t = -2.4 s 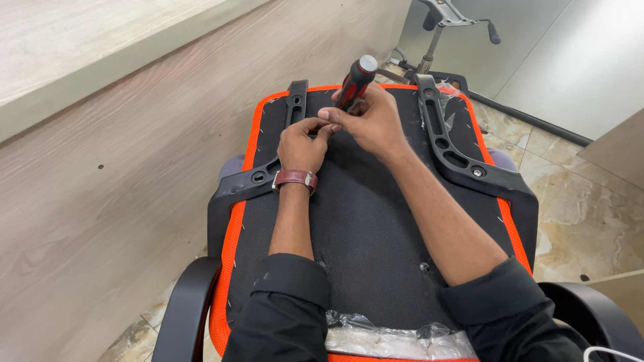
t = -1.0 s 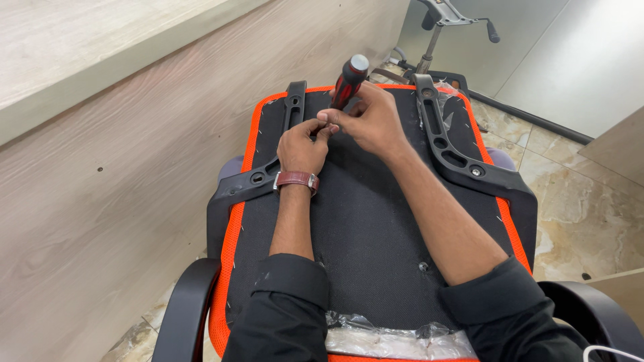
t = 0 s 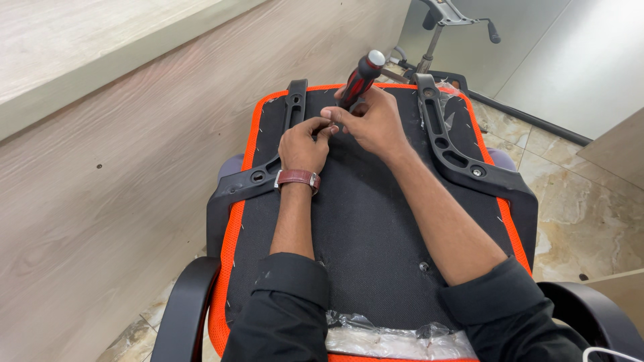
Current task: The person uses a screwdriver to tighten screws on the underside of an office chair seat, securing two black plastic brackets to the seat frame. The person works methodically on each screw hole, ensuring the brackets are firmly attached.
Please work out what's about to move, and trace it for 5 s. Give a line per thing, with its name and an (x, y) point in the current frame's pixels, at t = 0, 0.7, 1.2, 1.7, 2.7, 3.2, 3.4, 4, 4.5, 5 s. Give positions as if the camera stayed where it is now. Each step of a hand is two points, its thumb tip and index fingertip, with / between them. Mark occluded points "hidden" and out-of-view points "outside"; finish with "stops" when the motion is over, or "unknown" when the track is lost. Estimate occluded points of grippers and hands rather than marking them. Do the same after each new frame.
red and black screwdriver: (357, 85) (353, 86) (349, 86) (341, 85) (338, 83) (340, 87) (348, 91) (348, 88) (338, 91) (342, 89)
right hand: (328, 114)/(339, 99) (335, 114)/(334, 87) (334, 115)/(337, 82) (337, 114)/(336, 84) (331, 110)/(332, 82) (329, 112)/(330, 88) (325, 117)/(339, 99) (329, 114)/(331, 92) stops

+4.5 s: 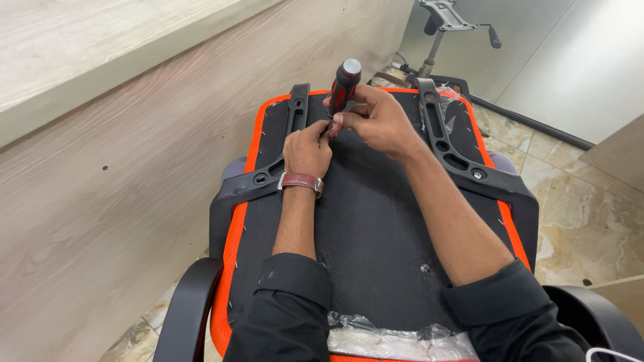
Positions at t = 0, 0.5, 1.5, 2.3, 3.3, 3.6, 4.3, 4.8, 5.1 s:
red and black screwdriver: (341, 93) (345, 90) (350, 91) (355, 92) (355, 95) (360, 95) (362, 91) (360, 96) (366, 94)
right hand: (332, 118)/(331, 94) (333, 117)/(333, 96) (331, 117)/(333, 99) (327, 117)/(342, 106) (328, 123)/(341, 110) (331, 122)/(339, 108) (335, 116)/(349, 103) (333, 124)/(346, 110) (342, 121)/(347, 104)

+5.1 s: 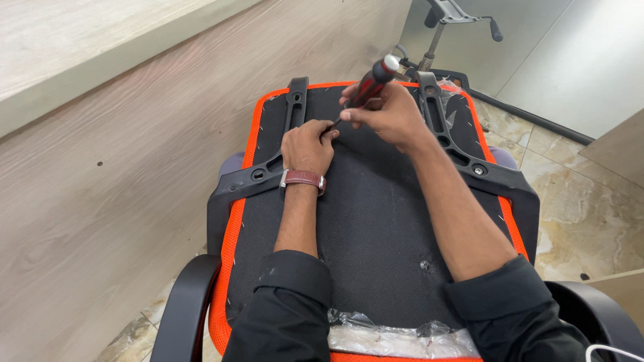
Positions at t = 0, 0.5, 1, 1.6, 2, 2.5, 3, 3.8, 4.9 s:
red and black screwdriver: (366, 88) (358, 86) (355, 86) (355, 84) (357, 83) (355, 84) (349, 87) (341, 87) (339, 91)
right hand: (342, 116)/(347, 99) (341, 111)/(346, 94) (335, 113)/(343, 93) (334, 113)/(346, 98) (338, 110)/(346, 94) (333, 110)/(343, 94) (335, 112)/(340, 90) (321, 114)/(335, 87) (324, 116)/(324, 91)

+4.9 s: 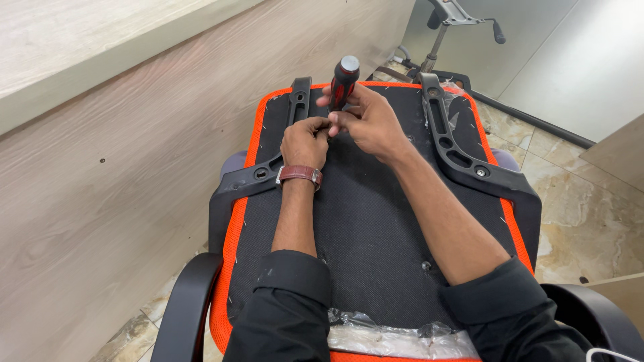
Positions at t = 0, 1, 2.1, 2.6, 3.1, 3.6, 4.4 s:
red and black screwdriver: (340, 90) (340, 80) (332, 79) (333, 80) (445, 62) (483, 64) (489, 68)
left hand: (327, 127)/(331, 124) (330, 127)/(331, 125) (328, 125)/(330, 125) (332, 126)/(331, 125) (398, 127)/(409, 115) (412, 137)/(426, 123) (414, 134)/(425, 125)
right hand: (325, 115)/(326, 91) (335, 111)/(336, 86) (329, 107)/(332, 85) (326, 109)/(333, 81) (433, 88)/(439, 68) (458, 89)/(466, 74) (459, 89)/(473, 77)

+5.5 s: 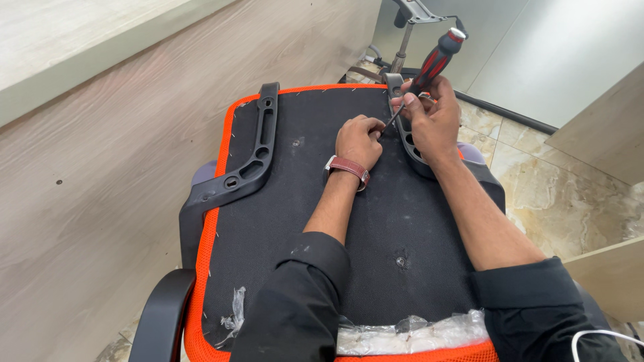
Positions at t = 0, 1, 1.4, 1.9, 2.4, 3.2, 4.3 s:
red and black screwdriver: (430, 69) (424, 71) (425, 70) (399, 76) (413, 75) (431, 73) (437, 73)
left hand: (376, 134)/(383, 130) (376, 132)/(383, 128) (377, 130)/(383, 127) (381, 128)/(388, 126) (378, 127)/(385, 123) (382, 127)/(386, 125) (388, 129)/(390, 126)
right hand: (408, 95)/(416, 78) (404, 98)/(410, 77) (405, 98)/(415, 75) (387, 105)/(391, 83) (390, 103)/(396, 84) (403, 99)/(411, 79) (417, 97)/(424, 74)

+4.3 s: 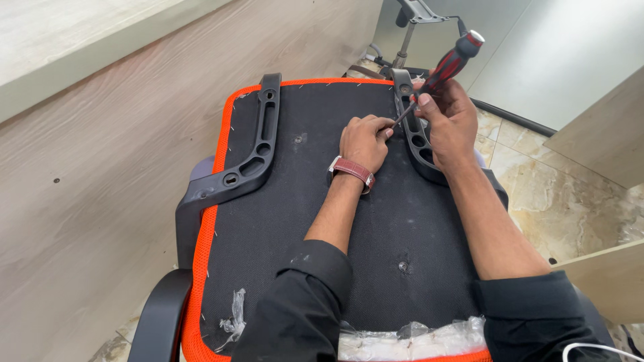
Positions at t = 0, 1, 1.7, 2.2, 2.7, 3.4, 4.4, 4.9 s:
right hand: (421, 96)/(429, 73) (405, 98)/(416, 79) (404, 97)/(416, 76) (411, 95)/(420, 78) (405, 105)/(414, 76) (404, 101)/(412, 80) (410, 99)/(417, 74) (411, 100)/(418, 76)

